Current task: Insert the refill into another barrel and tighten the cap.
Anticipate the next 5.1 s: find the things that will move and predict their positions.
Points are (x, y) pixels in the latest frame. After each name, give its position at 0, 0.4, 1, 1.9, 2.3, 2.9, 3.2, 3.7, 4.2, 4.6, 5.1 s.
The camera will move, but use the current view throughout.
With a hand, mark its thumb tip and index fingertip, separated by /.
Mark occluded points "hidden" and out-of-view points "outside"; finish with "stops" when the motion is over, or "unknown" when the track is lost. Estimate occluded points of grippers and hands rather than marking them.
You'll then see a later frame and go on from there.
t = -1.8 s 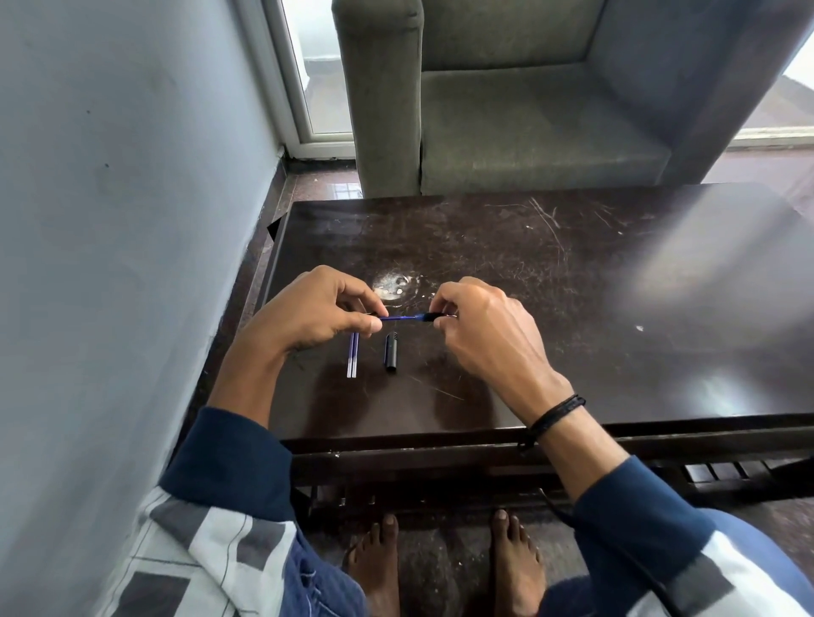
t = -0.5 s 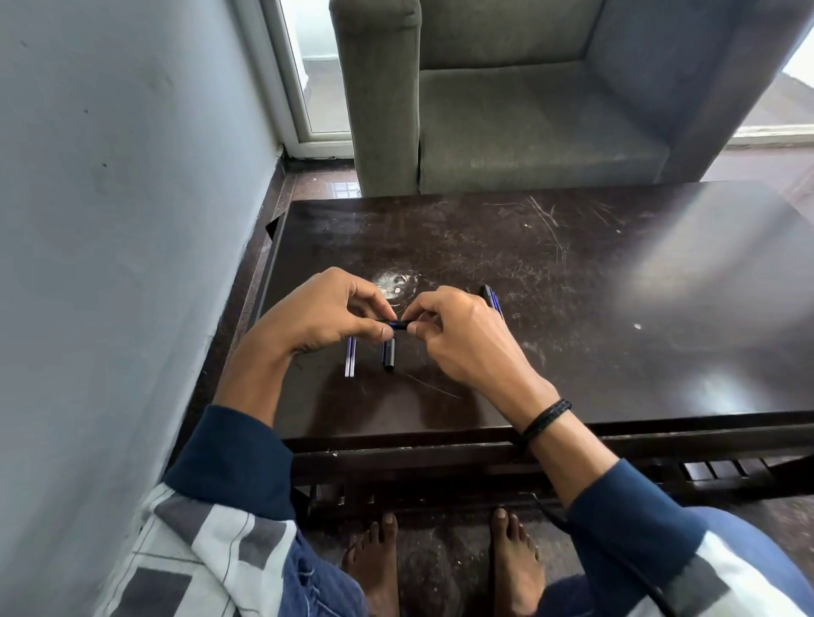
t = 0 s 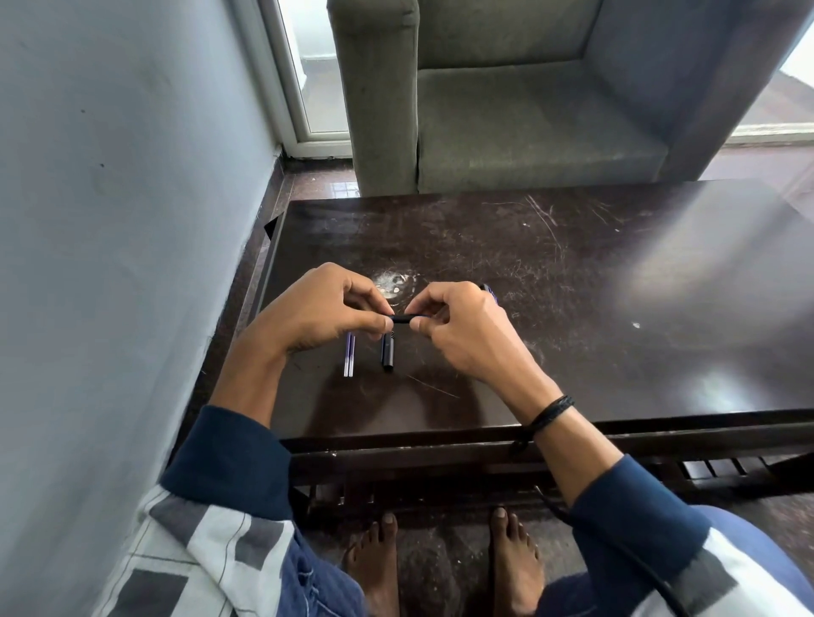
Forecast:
right hand: (412, 319)/(407, 316) (406, 328)/(407, 324) (403, 317)/(401, 321) (403, 327)/(409, 324) stops

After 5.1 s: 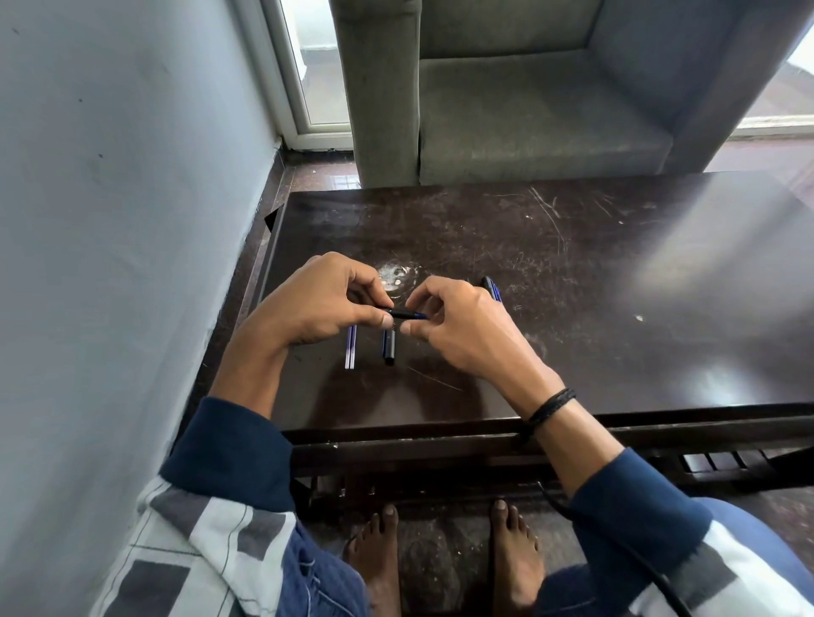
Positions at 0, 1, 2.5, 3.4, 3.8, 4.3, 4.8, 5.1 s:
black pen barrel: (379, 310) (381, 312) (358, 275) (360, 280) (363, 283) (376, 289) (380, 289) (383, 288)
blue refill with black grip and blue tip: (410, 314) (406, 317) (391, 271) (395, 276) (398, 280) (411, 287) (409, 288) hidden
black pen cap with blue clip: (389, 347) (389, 347) (389, 347) (390, 351) (416, 337) (442, 284) (436, 287) (433, 285)
left hand: (391, 325)/(392, 313) (392, 331)/(395, 315) (376, 284)/(375, 273) (380, 287)/(379, 279) (385, 292)/(381, 285) (391, 300)/(391, 291) (393, 301)/(393, 291) (398, 300)/(397, 289)
right hand: (403, 321)/(410, 311) (407, 322)/(414, 323) (408, 317)/(418, 307) (393, 364)/(404, 360) (409, 342)/(407, 317) (447, 275)/(457, 264) (436, 278)/(444, 272) (427, 285)/(426, 276)

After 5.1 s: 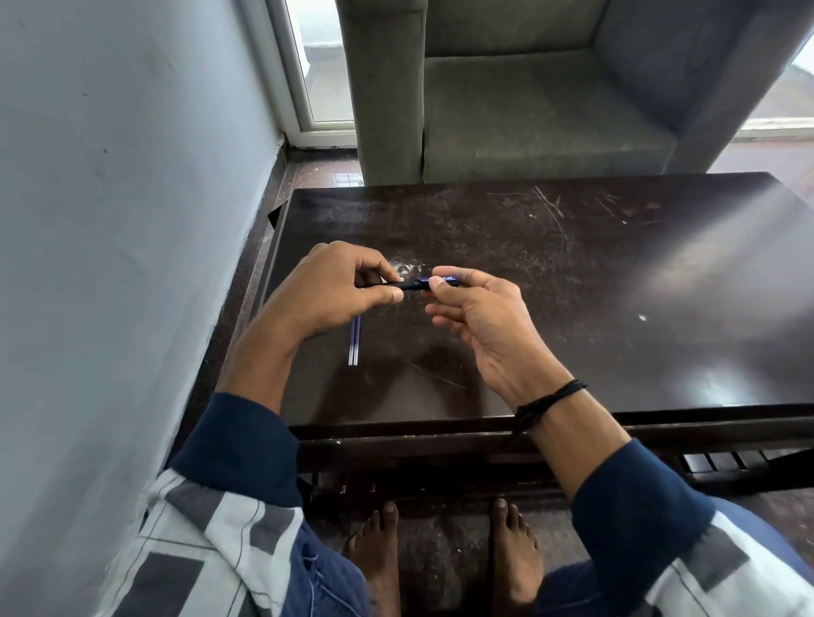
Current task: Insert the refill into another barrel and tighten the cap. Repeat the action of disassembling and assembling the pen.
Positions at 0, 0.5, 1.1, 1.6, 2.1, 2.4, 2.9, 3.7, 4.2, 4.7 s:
black pen barrel: (388, 285) (391, 286) (396, 288) (397, 288) (399, 280) (390, 277) (379, 259) (417, 291) (416, 264) (403, 253)
black pen cap with blue clip: (438, 282) (429, 283) (433, 285) (434, 285) (433, 276) (430, 272) (411, 243) (451, 283) (459, 261) (439, 251)
left hand: (403, 297)/(402, 286) (406, 296)/(406, 285) (412, 297)/(410, 284) (413, 297)/(410, 282) (412, 291)/(410, 277) (395, 288)/(396, 279) (373, 265)/(374, 270) (415, 301)/(414, 299) (377, 275)/(380, 259) (369, 259)/(371, 248)
right hand: (432, 282)/(431, 273) (432, 285)/(423, 276) (438, 285)/(429, 274) (438, 286)/(430, 272) (441, 274)/(435, 262) (450, 272)/(447, 263) (490, 298)/(486, 298) (475, 279)/(469, 281) (478, 261)/(473, 261) (459, 247)/(448, 248)

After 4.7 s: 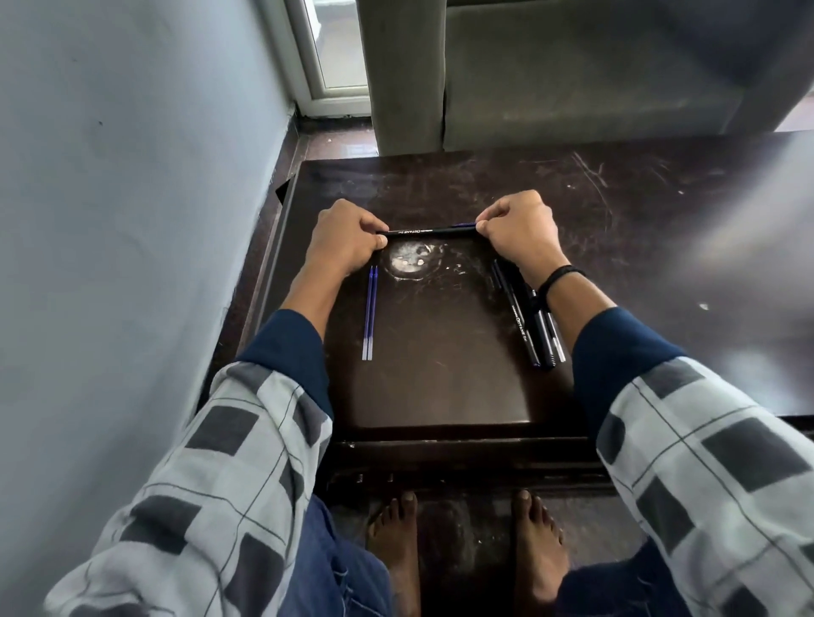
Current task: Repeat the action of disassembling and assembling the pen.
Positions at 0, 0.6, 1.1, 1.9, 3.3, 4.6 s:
black pen with blue tip: (519, 318) (519, 318) (519, 318) (449, 294) (452, 279) (475, 277)
black pen cap with blue clip: (500, 276) (500, 276) (500, 276) (429, 280) (428, 266) (419, 339)
left hand: (385, 239)/(387, 226) (385, 230)/(382, 214) (418, 273)/(413, 265) (440, 278)/(429, 286) (440, 245)/(430, 254) (466, 259)/(454, 283)
right hand: (487, 224)/(474, 225) (507, 218)/(498, 218) (518, 308)/(510, 295) (462, 296)/(454, 294) (449, 267)/(478, 284) (496, 242)/(494, 250)

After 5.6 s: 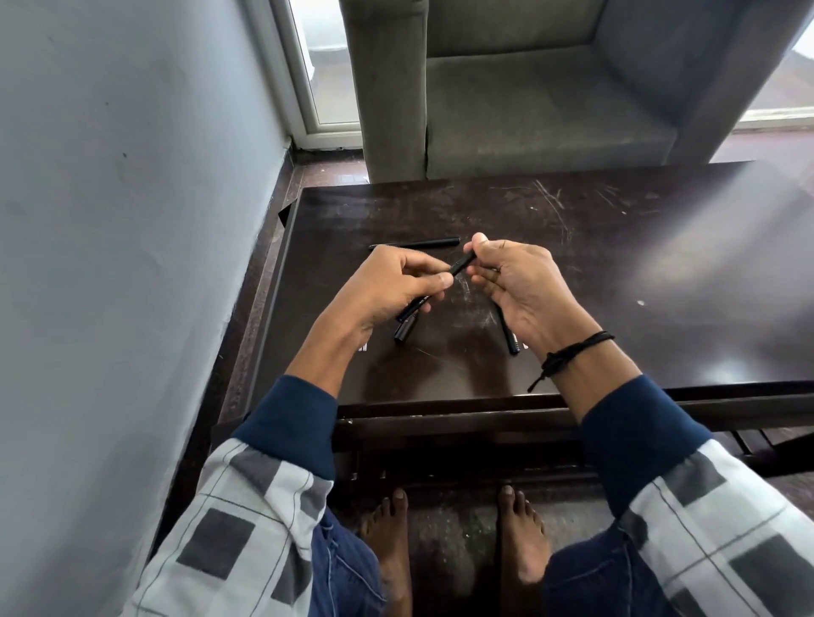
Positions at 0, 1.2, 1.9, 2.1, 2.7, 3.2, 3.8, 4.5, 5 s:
right hand: (474, 238)/(464, 251) (457, 247)/(463, 256) (458, 246)/(460, 259) (457, 255)/(458, 260) (458, 245)/(459, 255) (456, 257)/(457, 256) (453, 250)/(459, 248) (450, 253)/(460, 247) (454, 264)/(459, 250)

